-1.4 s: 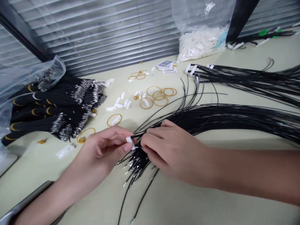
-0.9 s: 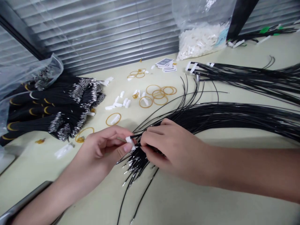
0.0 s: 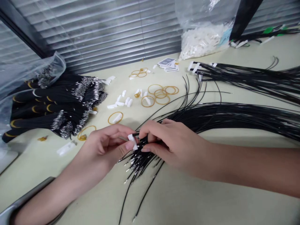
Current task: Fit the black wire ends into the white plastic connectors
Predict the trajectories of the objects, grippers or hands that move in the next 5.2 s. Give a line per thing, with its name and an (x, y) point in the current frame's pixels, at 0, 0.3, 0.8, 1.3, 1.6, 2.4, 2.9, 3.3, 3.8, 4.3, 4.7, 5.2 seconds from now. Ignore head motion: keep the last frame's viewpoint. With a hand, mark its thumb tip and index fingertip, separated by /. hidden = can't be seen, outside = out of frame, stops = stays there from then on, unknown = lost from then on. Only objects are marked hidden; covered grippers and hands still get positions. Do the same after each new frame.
white plastic connector with black wires: (133, 141) (132, 143) (134, 144) (135, 145) (133, 140) (134, 138) (126, 133) (128, 136) (134, 142) (137, 143) (131, 134) (131, 136)
left hand: (137, 142)/(136, 138) (138, 142)/(139, 138) (138, 145)/(140, 143) (140, 148)/(143, 149) (136, 141)/(137, 140) (139, 138)/(138, 138) (130, 133)/(129, 134) (132, 135)/(131, 135) (139, 142)/(139, 140) (137, 148)/(143, 146) (135, 135)/(136, 131) (135, 138)/(137, 133)
right hand: (145, 145)/(143, 142) (143, 149)/(143, 142) (143, 153)/(142, 145) (142, 154)/(139, 153) (150, 145)/(137, 144) (147, 141)/(144, 144) (156, 150)/(153, 156) (150, 132)/(149, 135) (150, 133)/(151, 137) (148, 139)/(148, 140) (150, 135)/(148, 136) (152, 136)/(148, 143)

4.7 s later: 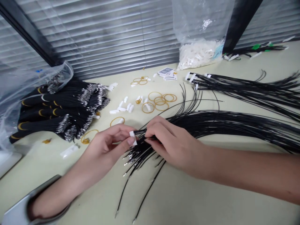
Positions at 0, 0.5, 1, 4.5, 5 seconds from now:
white plastic connector with black wires: (133, 137) (134, 140) (136, 143) hidden hidden
left hand: (137, 139)/(137, 135) (137, 141)/(139, 137) (139, 143)/(140, 142) (160, 139)/(154, 119) (116, 138)/(122, 118)
right hand: (151, 139)/(149, 140) (153, 140)/(149, 146) (153, 140)/(142, 135) (218, 109)/(208, 115) (238, 92)/(213, 99)

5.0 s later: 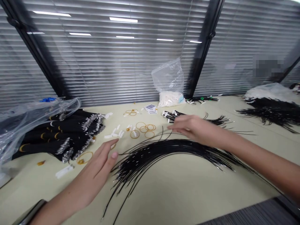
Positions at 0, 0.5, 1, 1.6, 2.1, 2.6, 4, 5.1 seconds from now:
white plastic connector with black wires: hidden hidden hidden hidden (121, 154) (121, 154) (122, 156) (126, 161)
left hand: (115, 154)/(118, 142) (115, 142)/(116, 137) (125, 135)/(124, 133) (120, 140)/(122, 144) (123, 151)/(124, 150) (122, 154)/(122, 153) (123, 158)/(126, 154) (127, 162)/(130, 158)
right hand: (173, 131)/(168, 133) (156, 152)/(153, 146) (142, 159)/(138, 157) (139, 154)/(137, 161) (135, 152)/(136, 155) (140, 151)/(140, 155) (140, 152)/(140, 156) (138, 155)/(136, 159)

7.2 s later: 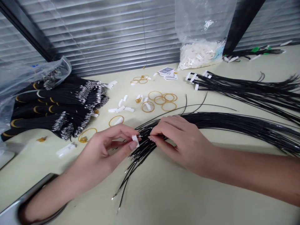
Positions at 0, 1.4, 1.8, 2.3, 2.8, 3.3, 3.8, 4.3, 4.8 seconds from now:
white plastic connector with black wires: (135, 140) (132, 135) (131, 135) (130, 134) (131, 135) (132, 136) (133, 138) (134, 138) (136, 140)
left hand: (138, 142)/(140, 139) (135, 137)/(135, 131) (134, 136)/(135, 131) (132, 135)/(132, 130) (133, 136)/(134, 131) (135, 138)/(135, 132) (136, 139)/(138, 135) (138, 139)/(138, 134) (139, 141)/(139, 136)
right hand: (154, 135)/(155, 139) (155, 148)/(153, 150) (156, 140)/(154, 146) (155, 133)/(156, 138) (154, 135)/(156, 140) (154, 138)/(155, 143) (153, 140)/(154, 145) stops

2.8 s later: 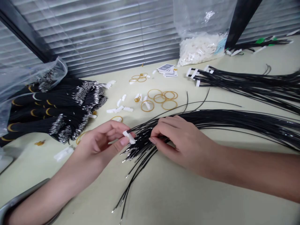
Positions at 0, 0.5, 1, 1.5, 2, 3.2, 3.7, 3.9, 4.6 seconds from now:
white plastic connector with black wires: (129, 137) (130, 138) (132, 141) (132, 141) (134, 143) (132, 138) (134, 141) (135, 142) (140, 147)
left hand: (131, 138)/(132, 132) (133, 140)/(134, 134) (135, 141)/(136, 137) (137, 141)/(137, 136) (138, 143)/(138, 138) (134, 139)/(133, 134) (135, 142)/(136, 137) (136, 142)/(137, 137) (144, 148)/(144, 144)
right hand: (154, 136)/(156, 141) (154, 140)/(155, 145) (153, 142)/(154, 146) (152, 143)/(154, 147) (151, 142)/(152, 147) (151, 143)/(154, 147) (158, 141)/(151, 147) (155, 141)/(150, 145) (155, 150)/(143, 152)

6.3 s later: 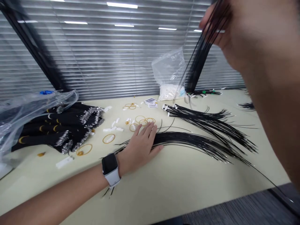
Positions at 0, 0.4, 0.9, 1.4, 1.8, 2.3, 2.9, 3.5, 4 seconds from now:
white plastic connector with black wires: hidden (138, 138) (129, 113) (128, 114) (132, 119) (131, 120) stops
left hand: (164, 145)/(158, 128) (138, 146)/(139, 136) (135, 114)/(132, 117) (134, 114)/(133, 115) (137, 118)/(136, 120) (134, 121)/(134, 121) (135, 123)/(136, 123) stops

